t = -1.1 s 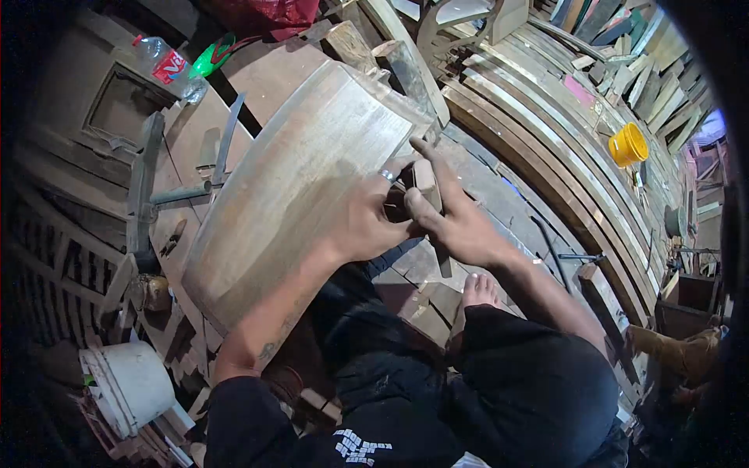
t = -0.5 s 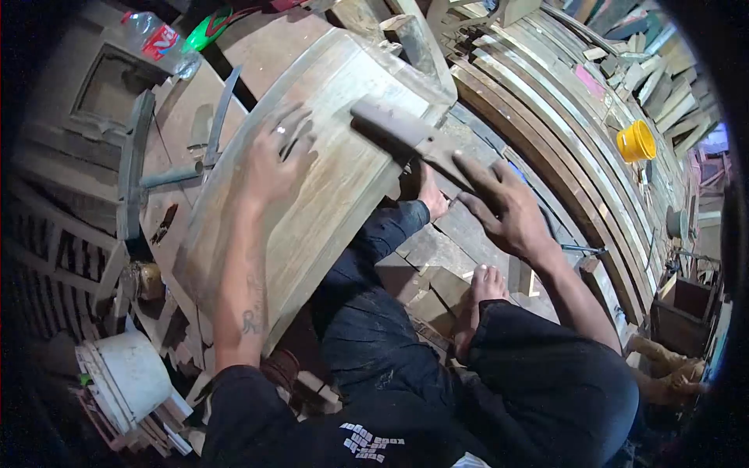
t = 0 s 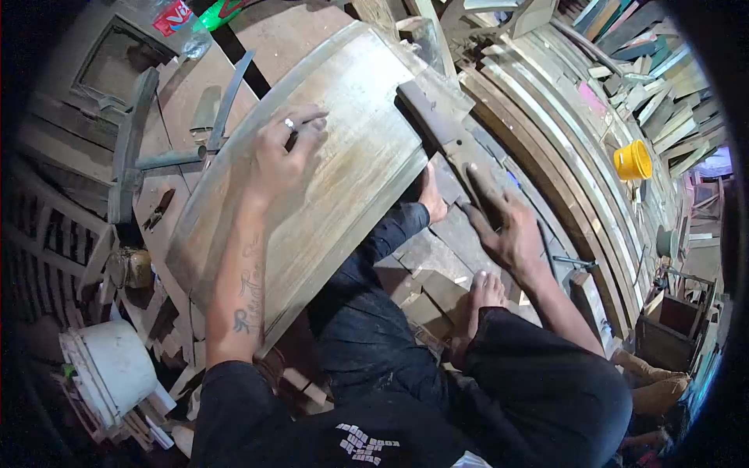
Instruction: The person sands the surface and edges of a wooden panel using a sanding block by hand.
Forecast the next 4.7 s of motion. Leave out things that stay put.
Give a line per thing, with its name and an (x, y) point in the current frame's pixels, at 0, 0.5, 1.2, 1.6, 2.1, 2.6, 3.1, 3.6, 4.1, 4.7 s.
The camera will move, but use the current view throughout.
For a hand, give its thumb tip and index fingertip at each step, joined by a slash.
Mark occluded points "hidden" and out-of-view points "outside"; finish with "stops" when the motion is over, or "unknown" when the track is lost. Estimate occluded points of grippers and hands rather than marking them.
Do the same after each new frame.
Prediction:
long wooden sanding block with sandpaper: (458, 146) (435, 180) (389, 89) (426, 157) (459, 139) (444, 161) (422, 208) (457, 142) (438, 168) (445, 154)
left hand: (315, 124)/(320, 114) (371, 183)/(388, 137) (357, 152)/(354, 122) (354, 166)/(375, 141) (348, 155)/(357, 121) (345, 146)/(349, 125) (352, 166)/(351, 122) (347, 151)/(344, 128) (319, 129)/(327, 121) (313, 145)/(310, 114)
right hand: (463, 219)/(463, 181) (455, 240)/(451, 195) (475, 272)/(480, 243) (473, 207)/(475, 153) (458, 194)/(454, 150) (456, 210)/(444, 162) (448, 239)/(433, 190) (458, 199)/(455, 150) (447, 221)/(439, 170) (454, 212)/(445, 165)

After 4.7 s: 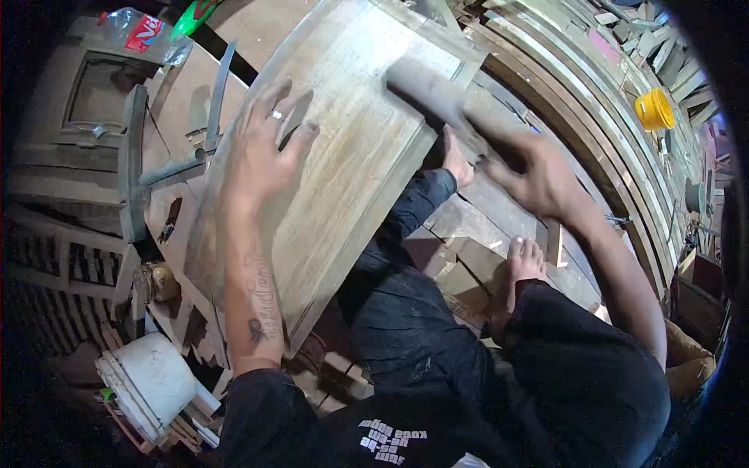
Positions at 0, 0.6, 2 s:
long wooden sanding block with sandpaper: (463, 112) (407, 175) (463, 101)
right hand: (483, 178)/(465, 125) (453, 201)/(423, 147) (462, 153)/(451, 110)

